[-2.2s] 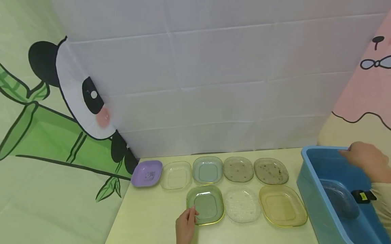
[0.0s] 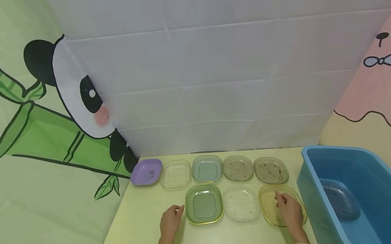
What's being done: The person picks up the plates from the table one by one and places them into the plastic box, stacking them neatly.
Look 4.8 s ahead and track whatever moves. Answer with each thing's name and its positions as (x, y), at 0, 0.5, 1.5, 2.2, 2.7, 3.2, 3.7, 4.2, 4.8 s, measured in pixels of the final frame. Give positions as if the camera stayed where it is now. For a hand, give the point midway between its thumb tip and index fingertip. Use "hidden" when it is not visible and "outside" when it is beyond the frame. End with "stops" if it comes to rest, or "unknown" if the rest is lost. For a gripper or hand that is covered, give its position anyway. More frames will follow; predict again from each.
green gold-rimmed plate: (204, 203) (204, 203) (203, 202) (220, 195) (230, 197) (231, 199) (232, 201) (231, 203) (231, 204)
left hand: (178, 207) (182, 211) (180, 210) (195, 203) (205, 205) (207, 207) (209, 207) (209, 209) (208, 211)
right hand: (270, 194) (272, 195) (269, 199) (256, 197) (250, 199) (247, 204) (246, 207) (246, 210) (246, 211)

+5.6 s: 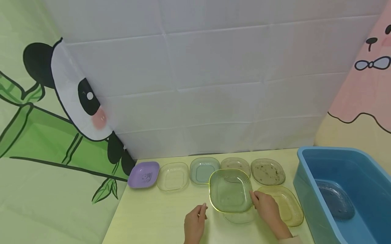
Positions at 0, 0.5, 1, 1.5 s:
green gold-rimmed plate: (231, 191) (233, 162) (237, 131) (270, 112)
right hand: (247, 198) (252, 169) (258, 142) (292, 126)

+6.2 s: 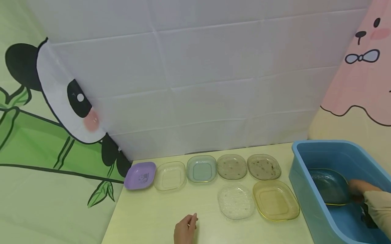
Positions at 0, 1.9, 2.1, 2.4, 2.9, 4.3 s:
left hand: (192, 216) (194, 220) (194, 220) (194, 220) (195, 219) (200, 221)

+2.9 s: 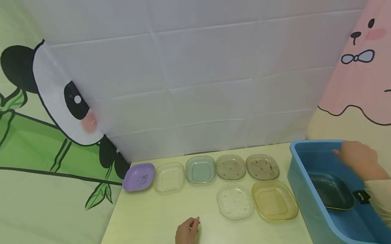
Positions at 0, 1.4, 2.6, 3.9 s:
left hand: (194, 220) (199, 222) (206, 207) (215, 211)
right hand: (330, 155) (269, 203) (258, 201) (256, 204)

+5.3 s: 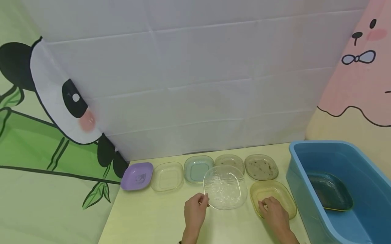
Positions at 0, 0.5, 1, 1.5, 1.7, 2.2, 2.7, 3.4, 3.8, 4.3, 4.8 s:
clear textured plate: (225, 187) (224, 189) (225, 192) (226, 191) (226, 192) (227, 192) (227, 193) (227, 194) (230, 192) (235, 175) (239, 150)
left hand: (202, 197) (202, 199) (203, 201) (203, 201) (204, 201) (205, 202) (206, 202) (207, 203) (205, 203) (201, 207) (201, 208)
right hand: (254, 204) (249, 192) (244, 192) (243, 195) (243, 195) (241, 196) (242, 197) (242, 198) (244, 195) (251, 179) (257, 153)

